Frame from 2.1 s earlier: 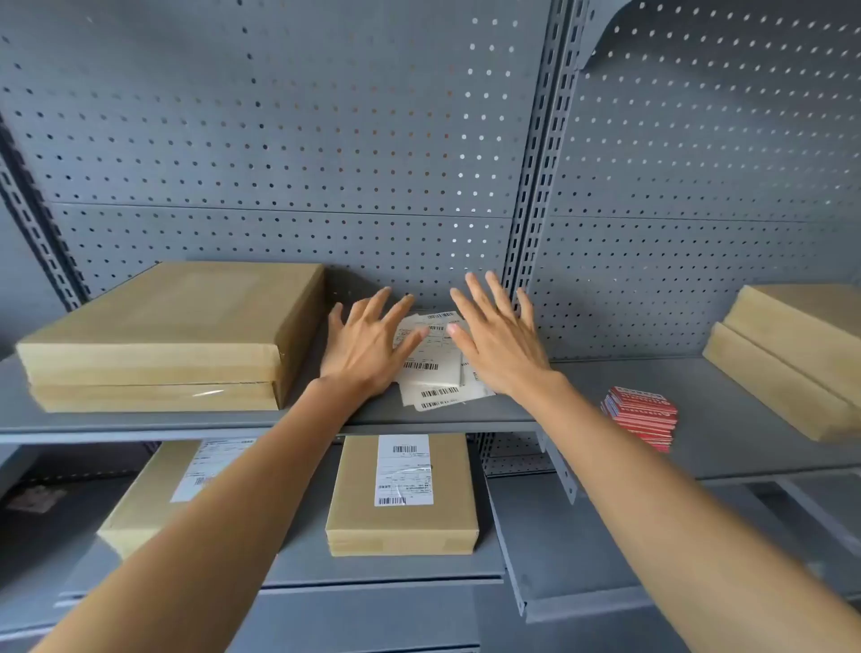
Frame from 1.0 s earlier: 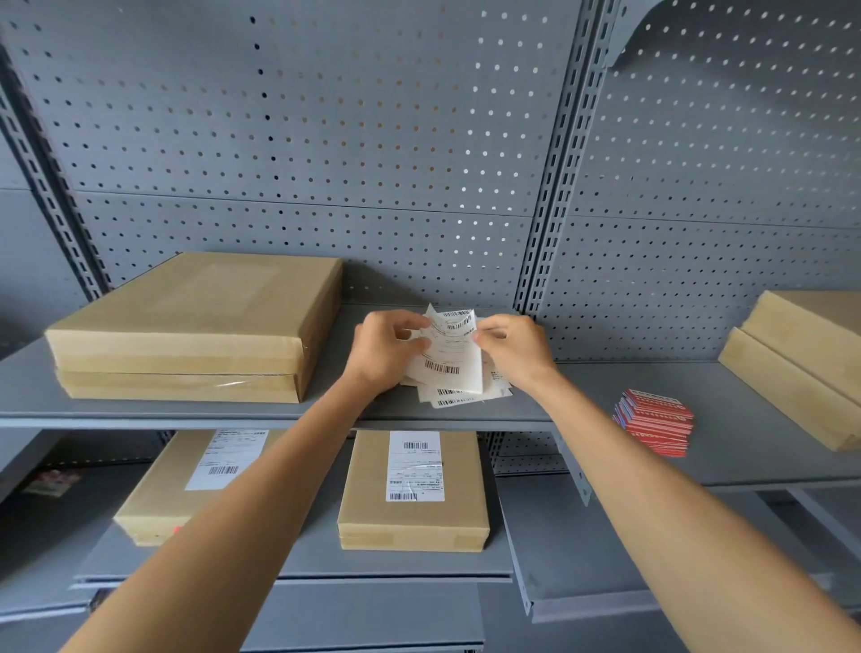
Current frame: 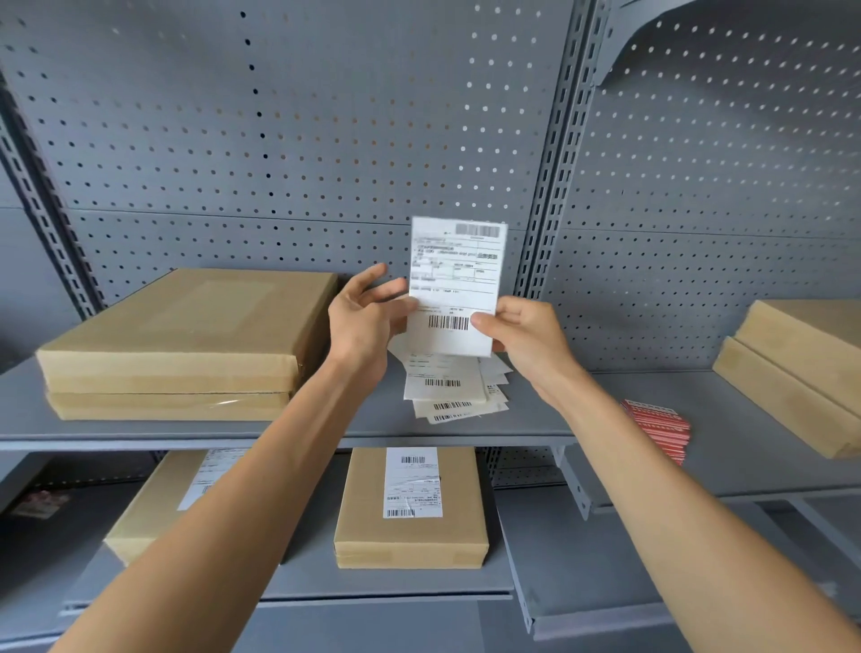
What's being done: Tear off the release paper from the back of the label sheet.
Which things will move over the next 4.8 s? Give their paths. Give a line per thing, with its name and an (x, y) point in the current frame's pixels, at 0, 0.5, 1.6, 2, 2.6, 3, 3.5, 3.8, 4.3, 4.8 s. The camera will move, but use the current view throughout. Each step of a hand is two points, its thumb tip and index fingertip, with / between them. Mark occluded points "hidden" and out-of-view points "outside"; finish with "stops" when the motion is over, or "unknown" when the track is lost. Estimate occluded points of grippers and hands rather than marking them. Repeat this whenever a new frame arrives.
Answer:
white shipping label: (455, 287) (473, 241) (510, 324) (512, 363) (516, 375) (511, 378) (508, 377) (526, 373) (539, 375) (536, 382)
stack of label sheets: (451, 380) (447, 369) (424, 385) (432, 387) (412, 395) (410, 398) (412, 396) (414, 394) (433, 391) (432, 391)
left hand: (414, 305)/(389, 273) (429, 318)/(430, 319) (438, 325)/(442, 338) (447, 334)/(443, 346) (445, 329)/(452, 335) (445, 322)/(453, 340) (446, 317)/(455, 332) (463, 337)/(460, 337) (467, 346)/(462, 355) (459, 341)/(457, 345)
right hand: (475, 319)/(469, 318) (490, 279)/(482, 271) (522, 292)/(521, 336) (461, 314)/(458, 327) (460, 317)/(455, 326) (460, 320)/(454, 328) (463, 318)/(456, 326) (463, 342)/(468, 339) (472, 336)/(477, 342) (467, 351)/(471, 338)

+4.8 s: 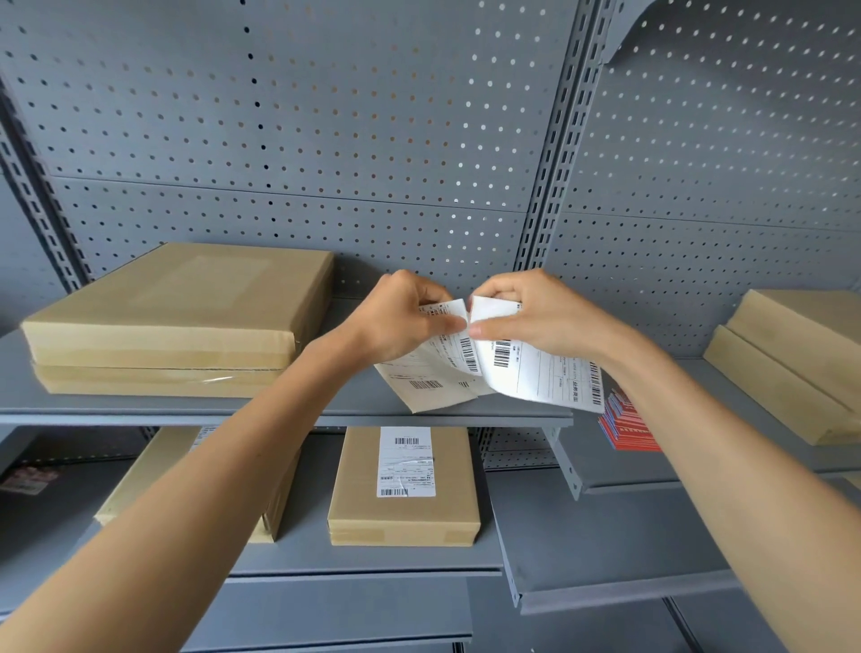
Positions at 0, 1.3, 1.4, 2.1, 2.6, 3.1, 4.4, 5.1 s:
white shipping label: (535, 364) (519, 332) (512, 337) (437, 359) (449, 308) (449, 233) (479, 277) (446, 256)
stack of label sheets: (433, 369) (426, 372) (423, 371) (400, 368) (422, 367) (420, 369) (422, 363) (429, 344)
left hand: (459, 322)/(457, 325) (451, 332)/(454, 326) (444, 325)/(454, 320) (434, 304)/(442, 307) (433, 319)/(438, 315) (438, 320)/(433, 309) (430, 323)/(430, 326) (397, 260)/(417, 266)
right hand: (466, 332)/(471, 318) (474, 287)/(482, 232) (509, 283)/(515, 276) (475, 381)/(469, 308) (459, 323)/(448, 312) (443, 301)/(438, 302) (462, 286)/(457, 299) (461, 290)/(449, 281)

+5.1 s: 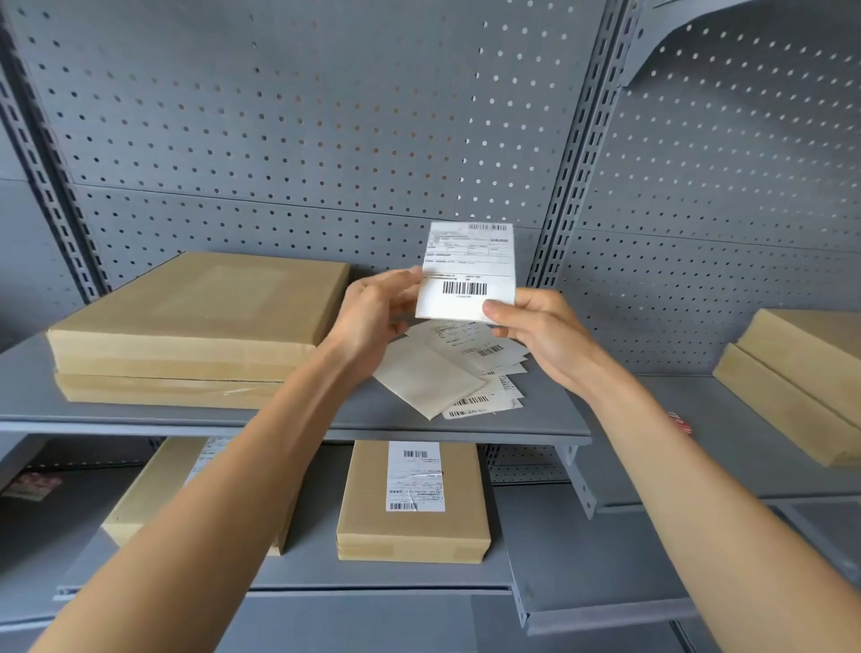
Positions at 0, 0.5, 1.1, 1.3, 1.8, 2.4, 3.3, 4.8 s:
white shipping label: (467, 272) (406, 230) (234, 160) (208, 152) (204, 158) (207, 189) (204, 250) (254, 202)
left hand: (418, 275)/(436, 281) (354, 237)/(361, 242) (159, 208)/(179, 220) (135, 211)/(149, 226) (129, 210)/(140, 221) (141, 208)/(148, 216) (168, 218)/(182, 228) (119, 213)/(125, 227)
right hand: (482, 306)/(469, 296) (433, 257)/(427, 252) (264, 196)/(271, 191) (245, 189)/(253, 181) (244, 193)/(253, 189) (233, 201)/(256, 176) (184, 217)/(180, 222) (300, 187)/(287, 191)

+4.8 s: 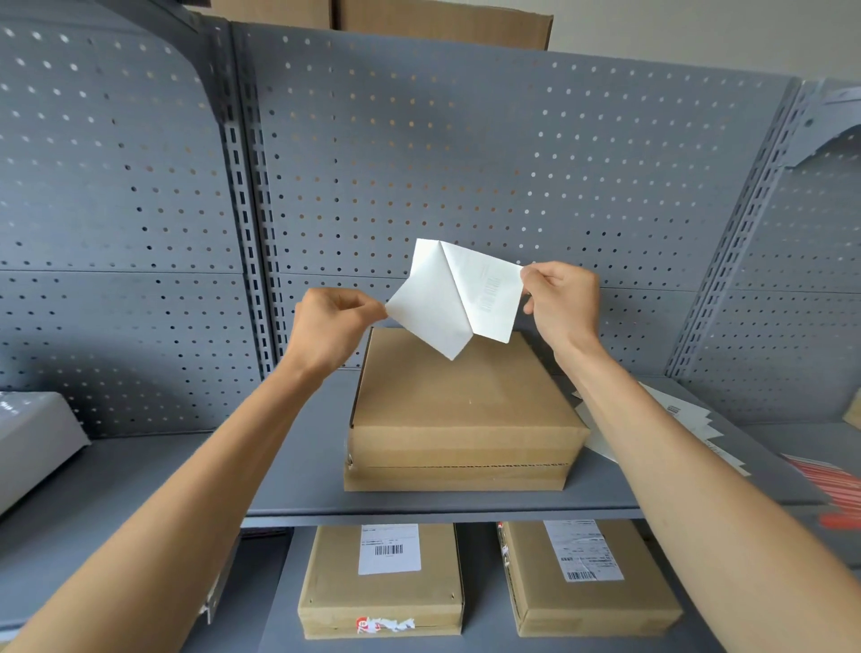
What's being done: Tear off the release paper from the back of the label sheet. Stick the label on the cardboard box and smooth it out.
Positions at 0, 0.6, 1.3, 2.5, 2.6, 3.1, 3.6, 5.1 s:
white shipping label: (484, 289) (489, 288) (492, 273) (461, 286) (465, 285) (474, 241) (451, 255) (458, 291)
translucent release paper: (429, 302) (394, 292) (352, 281) (336, 420) stops
left hand: (380, 308)/(385, 321) (323, 293)/(332, 302) (272, 279)/(285, 282) (354, 359)/(355, 369) (356, 349)/(360, 353) (440, 245)/(445, 260) (422, 255)/(427, 260) (407, 283)/(414, 301)
right hand: (534, 276)/(519, 279) (551, 281)/(536, 282) (563, 285)/(551, 282) (537, 284)/(524, 281) (540, 280)/(526, 279) (536, 236)/(525, 244) (464, 303)/(465, 304) (500, 278)/(499, 291)

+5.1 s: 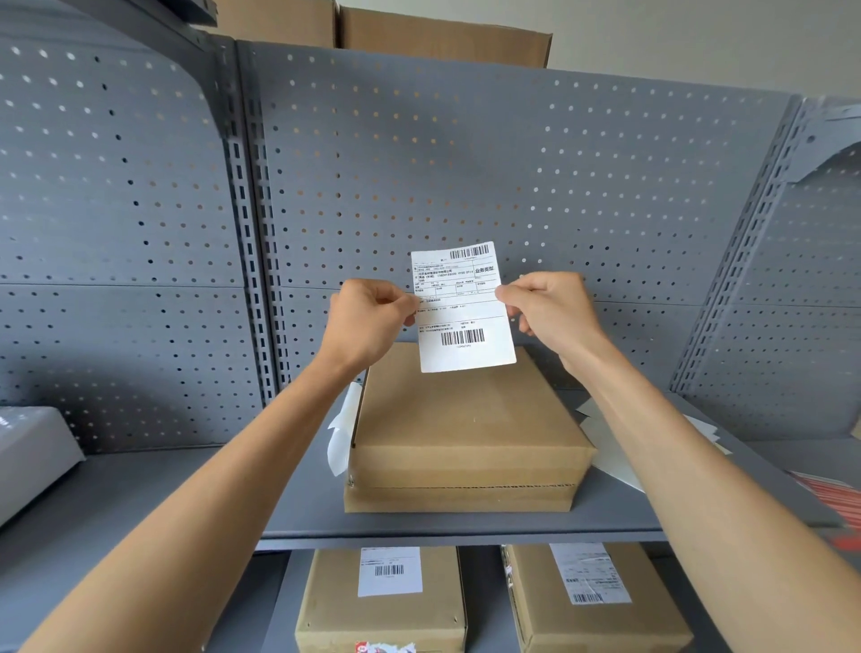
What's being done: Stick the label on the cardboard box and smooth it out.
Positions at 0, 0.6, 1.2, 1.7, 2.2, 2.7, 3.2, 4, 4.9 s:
white shipping label: (461, 307) (458, 365) (458, 375) (458, 380) (458, 382) (459, 382) (457, 387) stops
left hand: (409, 299)/(417, 317) (412, 344)/(417, 359) (411, 357)/(415, 371) (412, 365)/(410, 380) (416, 366)/(409, 373) (417, 371)/(406, 373) (435, 315)/(412, 329) (439, 343)/(414, 347) (412, 348)/(416, 341)
right hand: (504, 294)/(503, 306) (499, 358)/(505, 371) (498, 369)/(500, 381) (499, 375)/(508, 380) (498, 382)/(503, 387) (496, 381)/(507, 387) (479, 322)/(505, 342) (456, 346)/(492, 344) (476, 348)/(492, 344)

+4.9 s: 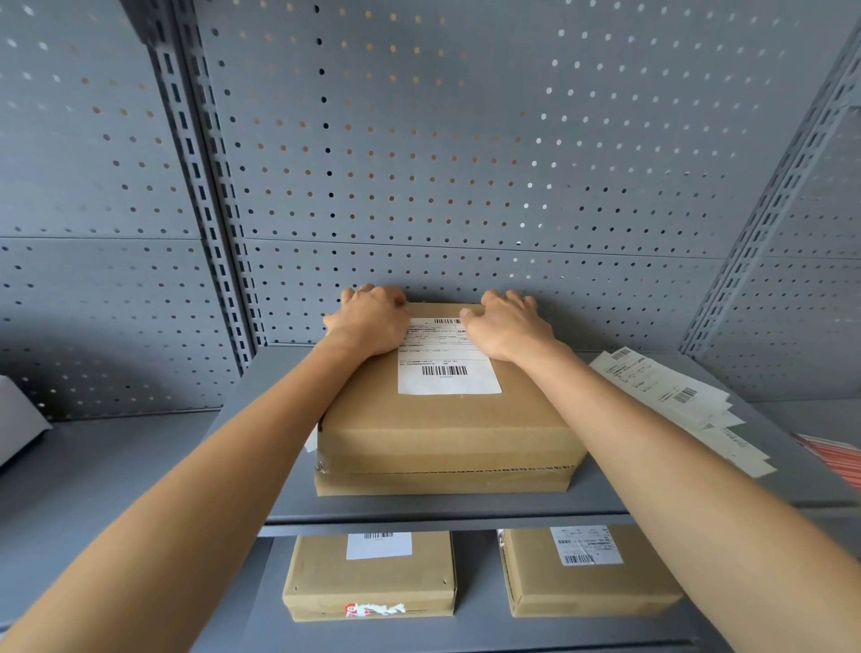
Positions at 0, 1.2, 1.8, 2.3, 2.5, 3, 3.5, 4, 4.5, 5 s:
left hand: (396, 308)/(403, 300) (433, 326)/(393, 324) (409, 324)/(390, 328) (394, 321)/(386, 329) (386, 318)/(383, 339) (438, 339)/(389, 334) (409, 336)/(387, 334) (386, 333)/(384, 349) (394, 330)/(387, 355) (430, 354)/(399, 335)
right hand: (469, 309)/(487, 303) (441, 326)/(486, 308) (468, 323)/(486, 308) (481, 323)/(484, 307) (492, 320)/(486, 309) (444, 339)/(488, 321) (463, 337)/(488, 317) (484, 336)/(488, 318) (469, 330)/(490, 318) (441, 361)/(483, 332)

